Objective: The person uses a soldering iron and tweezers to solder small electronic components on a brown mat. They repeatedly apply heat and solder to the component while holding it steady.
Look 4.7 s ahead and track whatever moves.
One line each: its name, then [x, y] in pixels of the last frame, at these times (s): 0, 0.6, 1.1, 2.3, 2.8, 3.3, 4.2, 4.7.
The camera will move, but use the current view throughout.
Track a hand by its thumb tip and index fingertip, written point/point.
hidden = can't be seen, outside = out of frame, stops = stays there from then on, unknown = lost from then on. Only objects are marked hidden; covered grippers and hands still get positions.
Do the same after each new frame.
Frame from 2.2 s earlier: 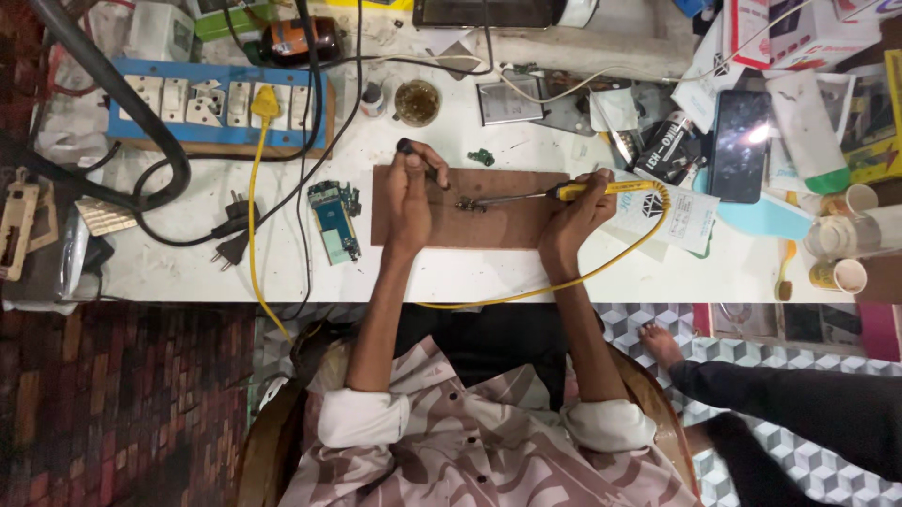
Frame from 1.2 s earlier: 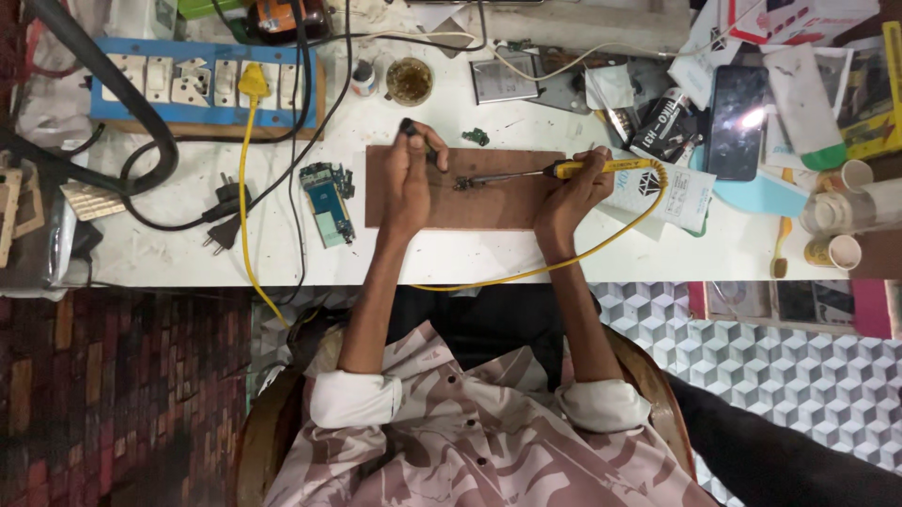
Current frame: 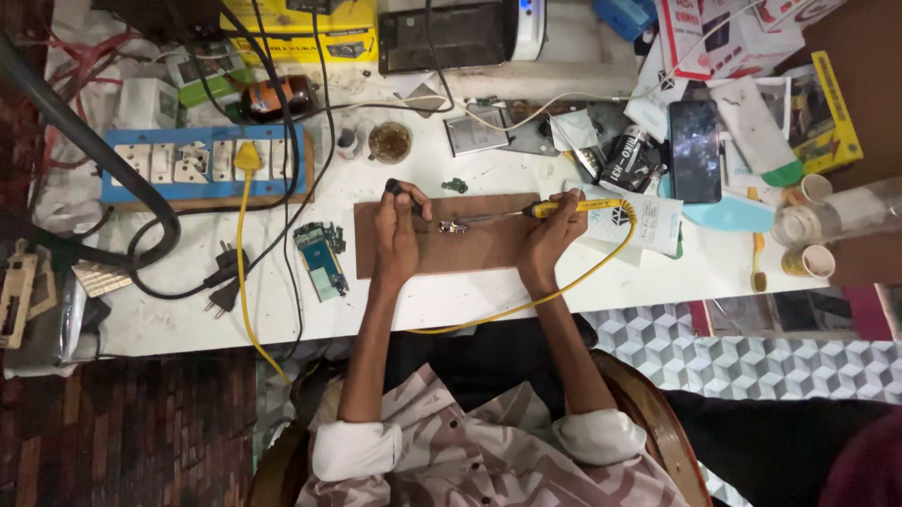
yellow soldering iron: [547, 208] [548, 214] [540, 210] [548, 215] [544, 226] [539, 223] [547, 205] [467, 152]
small circuit board piece: [451, 227] [457, 226] [443, 224] [455, 238] [451, 244] stops
left hand: [404, 195]/[422, 203] [400, 191]/[418, 200] [395, 186]/[409, 190] [390, 190]/[412, 198] [390, 197]/[411, 204] [399, 200]/[419, 208] [408, 195]/[427, 207] [388, 192]/[413, 200]
right hand: [578, 194]/[554, 205] [576, 201]/[553, 211] [572, 192]/[550, 201] [577, 206]/[555, 215] [576, 207]/[552, 218] [570, 208]/[551, 219] [578, 192]/[557, 202] [472, 147]/[468, 138]

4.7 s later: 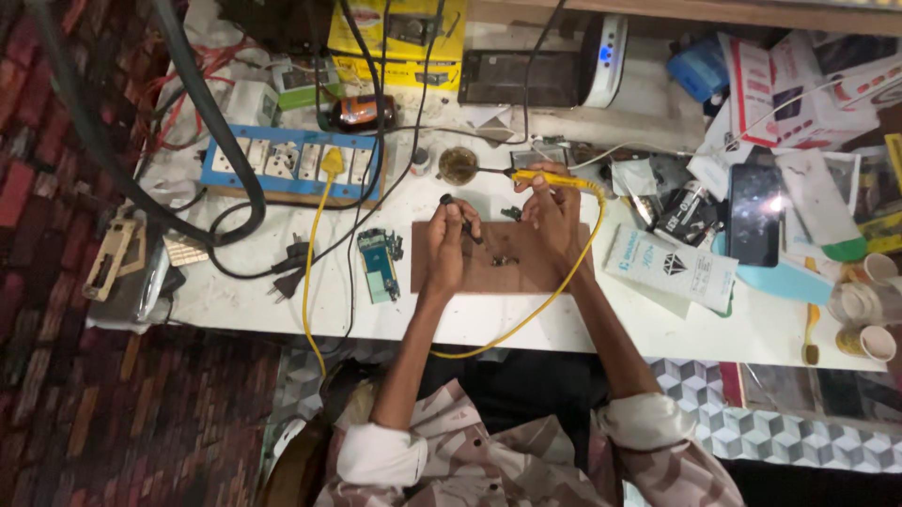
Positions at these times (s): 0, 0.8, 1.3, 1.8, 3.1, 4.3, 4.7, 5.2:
yellow soldering iron: [530, 175] [527, 173] [529, 173] [562, 179] [598, 241] [593, 241] [590, 241] [580, 232]
right hand: [536, 170]/[532, 162] [528, 178]/[525, 166] [530, 177]/[527, 165] [587, 180]/[570, 178] [631, 225]/[611, 233] [627, 226]/[603, 238] [624, 224]/[602, 235] [613, 210]/[590, 229]

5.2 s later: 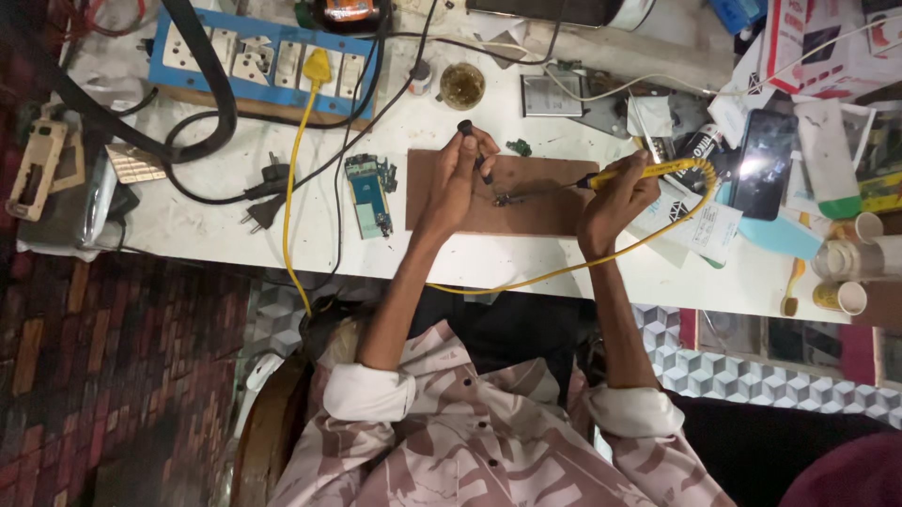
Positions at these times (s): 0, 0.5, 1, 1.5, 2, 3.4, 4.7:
yellow soldering iron: [603, 179] [587, 172] [577, 177] [576, 171] [567, 177] [578, 186] [549, 120]
left hand: [471, 136]/[493, 153] [474, 136]/[495, 153] [474, 138]/[496, 156] [475, 134]/[495, 150] [475, 131]/[496, 148] [476, 134]/[494, 150] [435, 132]/[458, 138]
right hand: [646, 156]/[614, 176] [614, 139]/[591, 167] [595, 144]/[582, 173] [586, 143]/[580, 167] [555, 188]/[558, 175] [553, 163]/[573, 185] [542, 127]/[541, 102]

